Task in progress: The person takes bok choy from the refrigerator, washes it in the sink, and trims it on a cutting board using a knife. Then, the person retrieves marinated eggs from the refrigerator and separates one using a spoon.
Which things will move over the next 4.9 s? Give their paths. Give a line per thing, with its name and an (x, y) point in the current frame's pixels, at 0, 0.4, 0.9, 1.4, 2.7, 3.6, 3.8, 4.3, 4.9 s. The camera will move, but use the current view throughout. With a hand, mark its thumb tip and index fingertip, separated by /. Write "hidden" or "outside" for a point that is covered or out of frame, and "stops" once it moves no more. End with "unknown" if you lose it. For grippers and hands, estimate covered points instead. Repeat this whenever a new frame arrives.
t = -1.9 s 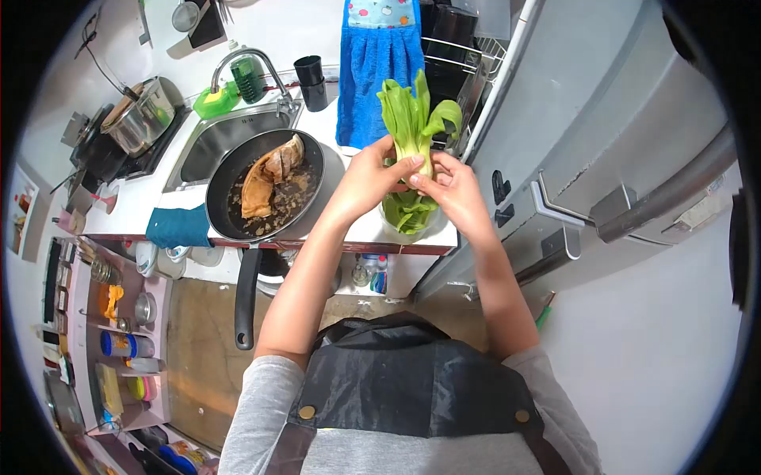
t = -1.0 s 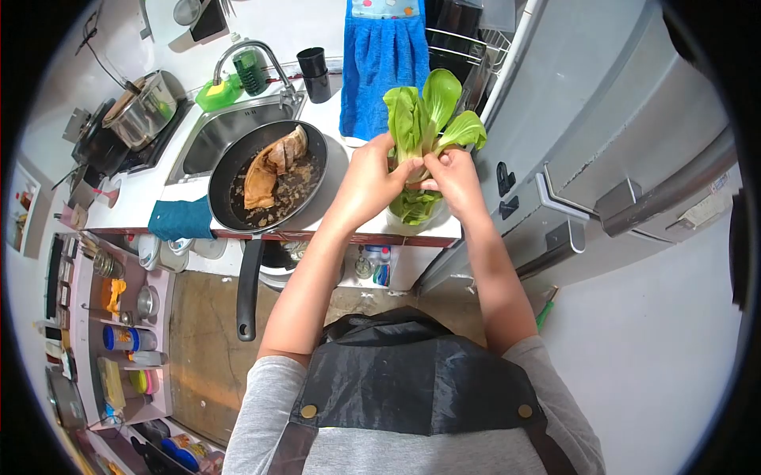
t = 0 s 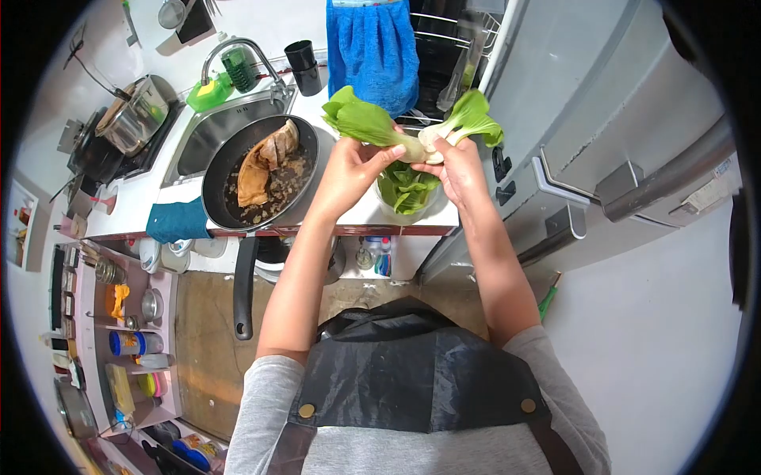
bok choy head: (369, 125) (415, 134) (426, 154) (404, 160) stops
bok choy stalks with leaves: (461, 123) (473, 160) (447, 215) (368, 296) (159, 129) (209, 133) (224, 127) (229, 129) (233, 130)
chrome faucet handle: (278, 93) (278, 93) (278, 93) (278, 93) (278, 93) (190, 107) (213, 97) (199, 91) (199, 91)
left hand: (402, 146)/(397, 128) (431, 169)/(421, 154) (420, 175)/(404, 158) (197, 369)/(202, 353) (146, 149)/(150, 148) (209, 115)/(215, 113) (227, 104)/(231, 99) (216, 108)/(224, 105) (232, 111)/(233, 114)
right hand: (438, 133)/(429, 130) (450, 189)/(446, 198) (416, 233)/(415, 225) (349, 306)/(348, 305) (188, 144)/(191, 140) (212, 117)/(219, 112) (238, 111)/(243, 109) (233, 108)/(232, 112) (230, 108)/(236, 104)

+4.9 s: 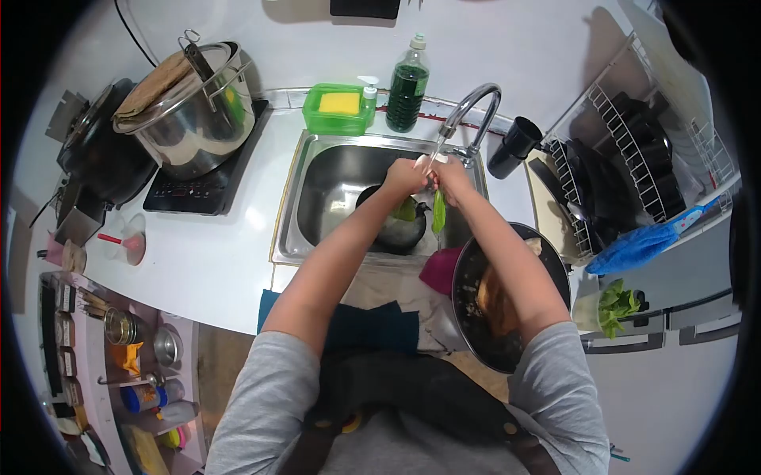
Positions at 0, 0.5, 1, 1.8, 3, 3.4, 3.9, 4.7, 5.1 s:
bok choy stalks with leaves: (426, 202) (414, 190) (410, 186) (414, 190) (432, 182) (422, 162) (400, 159) (423, 200) (420, 195)
left hand: (426, 173)/(426, 177) (409, 184)/(424, 179) (403, 180)/(412, 177) (405, 188)/(412, 187) (427, 149)/(425, 148) (417, 109)/(416, 111) (402, 114)/(397, 114) (427, 159)/(425, 162) (417, 157)/(417, 145)
right hand: (425, 168)/(428, 162) (419, 175)/(415, 162) (413, 173)/(412, 164) (419, 175)/(421, 169) (425, 147)/(420, 144) (435, 141)/(418, 146) (416, 137)/(412, 131) (424, 147)/(416, 155) (412, 158)/(403, 162)

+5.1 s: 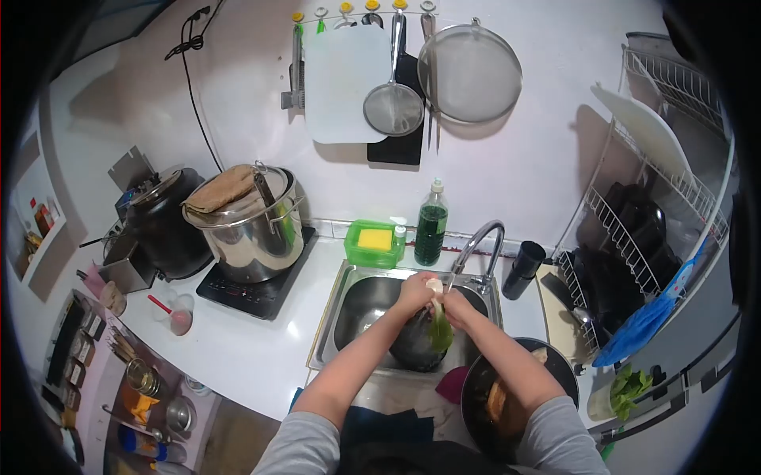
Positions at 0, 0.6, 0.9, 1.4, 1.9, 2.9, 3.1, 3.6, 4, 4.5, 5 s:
bok choy stalks with leaves: (439, 321) (451, 331) (443, 323) (448, 325) (447, 333) (313, 355) (238, 368) (198, 399) (269, 417) (402, 423) (465, 322)
steel kitchen knife: hidden hidden hidden hidden hidden hidden hidden hidden hidden (223, 350) (337, 327)
left hand: (436, 288)/(437, 278) (450, 295)/(452, 293) (455, 298)/(452, 283) (408, 332)/(414, 324) (235, 401)/(246, 387) (81, 315)/(81, 306) (78, 282)/(79, 275) (77, 270)/(72, 261) unknown
right hand: (432, 289)/(425, 293) (441, 301)/(435, 304) (441, 295)/(434, 297) (441, 290)/(439, 302) (442, 330)/(443, 319) (310, 363)/(317, 355) (232, 371)/(242, 360) (190, 404)/(203, 392) unknown

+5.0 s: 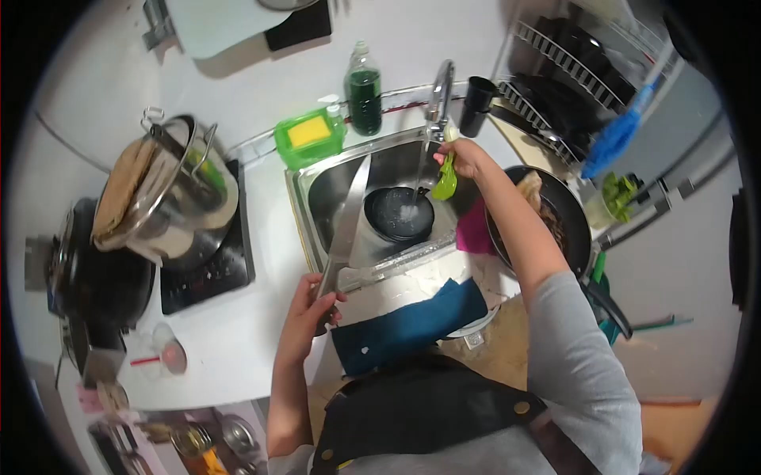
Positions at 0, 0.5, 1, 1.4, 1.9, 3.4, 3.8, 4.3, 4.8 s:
bok choy stalks with leaves: (447, 172) (433, 144) (418, 179) (369, 211) (344, 262) (311, 318) (264, 353) (337, 346) (314, 353)
steel kitchen knife: (344, 237) (332, 255) (345, 199) (320, 188) (269, 237) (241, 281) (182, 340) (265, 322) (257, 346)
white cutting board: (220, 24) (220, 24) (220, 24) (220, 24) (220, 24) outside (314, 150) (329, 324) (327, 327)
left hand: (330, 293)/(328, 282) (345, 280)/(337, 266) (375, 218)/(360, 220) (354, 208)/(343, 207) (314, 282)/(302, 280) (279, 332)/(269, 324) (236, 375)/(223, 372) (301, 361)/(286, 353) (270, 386)/(255, 367)
right hand: (441, 145)/(439, 141) (424, 150)/(419, 141) (435, 182)/(424, 179) (376, 220)/(360, 203) (239, 25)/(242, 35) (210, 10)/outside (389, 156)/(386, 149) (368, 328)/(365, 319) (306, 365)/(301, 359)

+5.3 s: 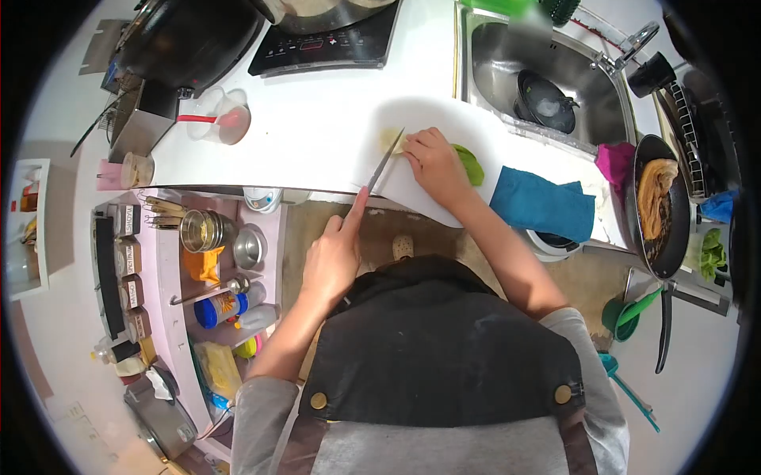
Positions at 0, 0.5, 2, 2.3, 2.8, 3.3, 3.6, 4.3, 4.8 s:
bok choy stalks with leaves: (458, 162) (464, 157) (431, 144) (433, 145) (439, 145) stops
steel kitchen knife: (380, 169) (401, 136) (388, 177) (368, 168) (306, 155) (384, 106) (409, 110) hidden hidden
white bok choy stem end: (388, 139) (388, 139) (388, 139) (388, 139) (368, 110) (525, 219) (571, 265) hidden hidden
left hand: (350, 233)/(361, 190) (373, 190)/(386, 150) (353, 217)/(362, 188) (340, 210)/(345, 180) (289, 197)/(288, 166) (354, 148)/(374, 121) (410, 143)/(426, 109) (630, 369)/(632, 368) (695, 320)/(701, 307)
right hand: (409, 154)/(409, 151) (414, 146)/(412, 141) (438, 159)/(438, 153) (434, 158)/(439, 147) (381, 126)/(372, 100) (472, 178)/(474, 154) (550, 259)/(558, 248) unknown

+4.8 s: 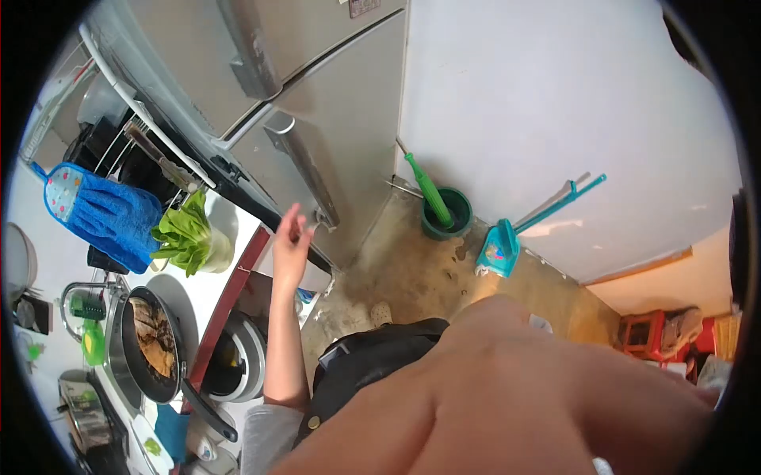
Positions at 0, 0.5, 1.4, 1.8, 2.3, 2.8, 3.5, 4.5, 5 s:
gray lower refrigerator door: (333, 142) (343, 136) (463, 122) (480, 120) (477, 127) (473, 120) (390, 181) (206, 288) (206, 288)
clear plastic tub of marinated eggs: hidden hidden hidden (380, 131) (376, 139) (381, 131) (360, 419) (142, 424) (145, 429)
round clear plastic lid: hidden hidden hidden hidden hidden (380, 118) (358, 425) (135, 431) (105, 403)
left hand: (310, 228)/(298, 206) (324, 151)/(321, 161) (374, 166)/(361, 167) (400, 138)/(381, 119) (405, 135)/(399, 123) (399, 145)/(379, 115) (392, 416)/(336, 416) (152, 435)/(127, 413) (119, 407)/(101, 389)
right hand: outside (695, 226)/(682, 232) (556, 182)/(550, 182) (558, 207)/(553, 208) (562, 223)/(557, 223) (556, 206)/(550, 206) (439, 188)/(432, 178) (161, 445)/(136, 412) (161, 446)/(137, 413)

